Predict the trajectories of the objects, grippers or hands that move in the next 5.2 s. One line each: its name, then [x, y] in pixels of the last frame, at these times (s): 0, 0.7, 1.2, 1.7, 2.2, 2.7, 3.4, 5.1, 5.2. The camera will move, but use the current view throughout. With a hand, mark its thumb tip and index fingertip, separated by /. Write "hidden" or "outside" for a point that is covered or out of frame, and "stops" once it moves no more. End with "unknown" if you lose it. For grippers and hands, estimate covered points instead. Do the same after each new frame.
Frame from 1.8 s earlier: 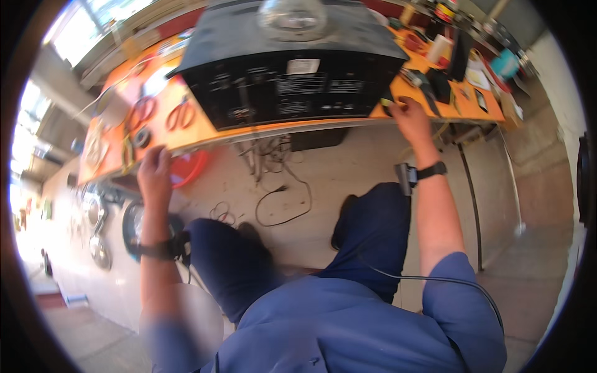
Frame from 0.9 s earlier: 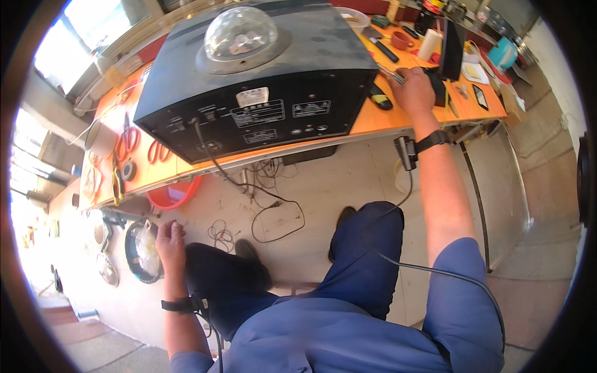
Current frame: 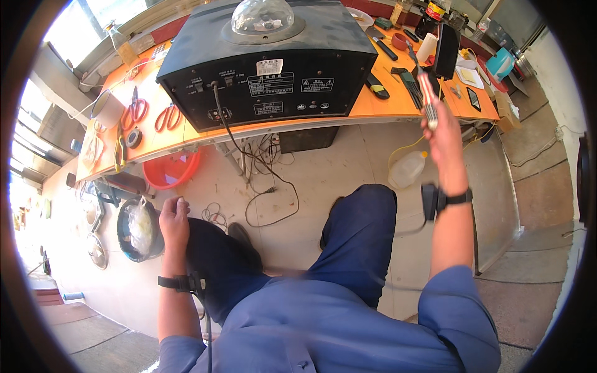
screwdriver with stars-and-stripes handle: [424, 86] [215, 222] [205, 197] [211, 180] [214, 177] [209, 175] [211, 177] stops
left hand: [182, 199]/[183, 199] [244, 230]/[252, 218] [230, 211]/[229, 204] [236, 196]/[226, 186] [241, 195]/[229, 185] [241, 195]/[218, 181] [224, 189]/[239, 186] [217, 190]/[234, 184] [220, 191]/[238, 185]
right hand: [435, 100]/[424, 103] [246, 213]/[232, 220] [217, 156]/[208, 159] [228, 143]/[219, 147] [233, 141]/[224, 145] [232, 142]/[219, 145] [233, 145]/[222, 153] [232, 153]/[221, 160] [233, 152]/[221, 161]

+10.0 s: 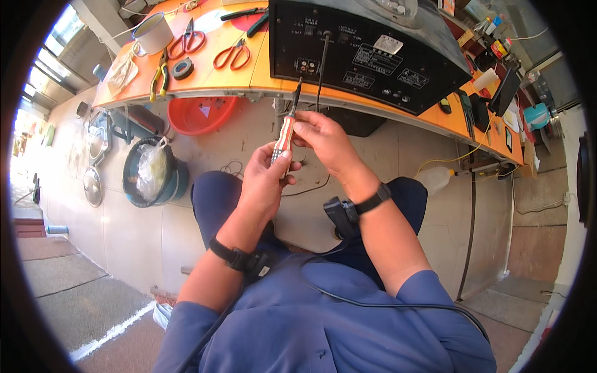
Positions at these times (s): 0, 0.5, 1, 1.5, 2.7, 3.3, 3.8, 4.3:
screwdriver with stars-and-stripes handle: [286, 131] [287, 131] [286, 132] [285, 132] [284, 132] [288, 133] [287, 136] [345, 156]
left hand: [288, 151]/[285, 144] [276, 147]/[286, 145] [269, 142]/[284, 144] [269, 142]/[284, 144] [271, 136]/[285, 139] [278, 133]/[288, 139] [275, 136]/[295, 142] [312, 140]/[304, 135]
right hand: [299, 120]/[291, 116] [350, 37]/[353, 8] [352, 37]/[355, 8] [356, 34]/[355, 5] [355, 34]/[360, 7] [355, 33]/[361, 8] [360, 48]/[363, 21] [352, 147]/[340, 145]

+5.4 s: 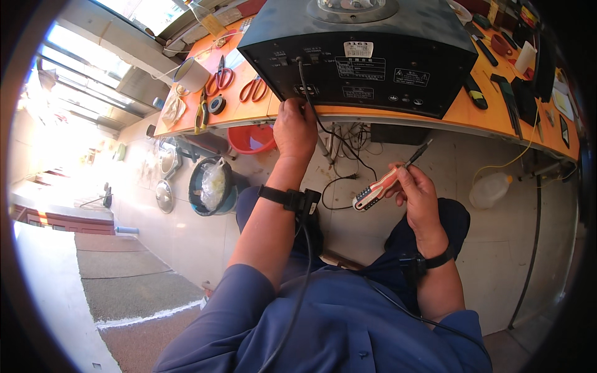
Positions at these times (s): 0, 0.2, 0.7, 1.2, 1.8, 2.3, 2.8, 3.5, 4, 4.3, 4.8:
screwdriver with stars-and-stripes handle: [389, 179] [388, 179] [389, 179] [388, 179] [388, 178] [385, 178] [384, 178] [372, 181] [310, 194] [285, 162] [284, 147]
left hand: [308, 104]/[301, 104] [309, 104]/[302, 105] [308, 101]/[299, 105] [308, 102]/[300, 104] [307, 103]/[298, 106] [309, 102]/[300, 107] [312, 103]/[302, 108] [224, 87]/[222, 91] [288, 197]/[296, 196] [283, 189]/[288, 177] [289, 175]/[275, 155]
right hand: [402, 168]/[388, 168] [401, 169]/[388, 168] [400, 170]/[388, 168] [399, 170]/[387, 168] [398, 169]/[386, 169] [396, 168]/[385, 168] [394, 168]/[383, 167] [380, 172]/[376, 182] [312, 181]/[307, 181] [285, 145]/[283, 150] [285, 123]/[280, 133]

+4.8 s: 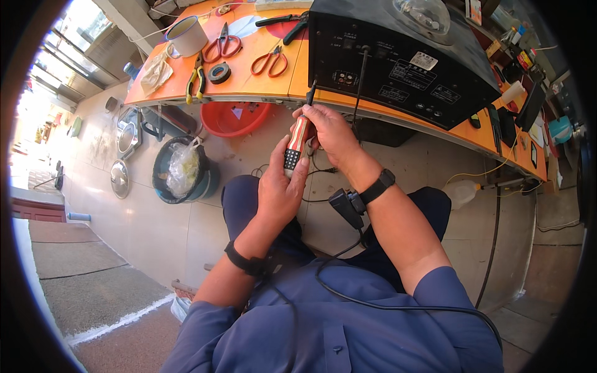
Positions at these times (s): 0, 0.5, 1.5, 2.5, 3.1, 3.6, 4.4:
left hand: [303, 163]/[286, 139] [303, 162]/[285, 136] [300, 151]/[292, 140] [294, 150]/[290, 146] [291, 147]/[300, 146] [287, 148]/[304, 149] [295, 147]/[303, 146]

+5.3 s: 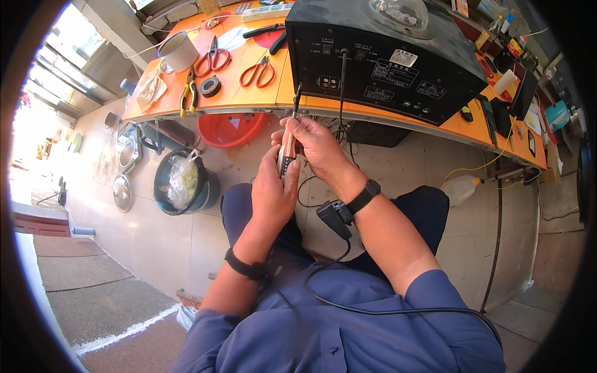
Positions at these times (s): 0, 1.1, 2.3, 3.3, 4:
left hand: [293, 159]/[282, 140] [272, 146]/[287, 144] [286, 147]/[291, 143] [281, 142]/[291, 145] [280, 141]/[286, 142]
right hand: [292, 119]/[280, 124] [293, 117]/[280, 123] [306, 36]/[309, 2] [302, 32]/[307, 0] [306, 31]/[311, 0]

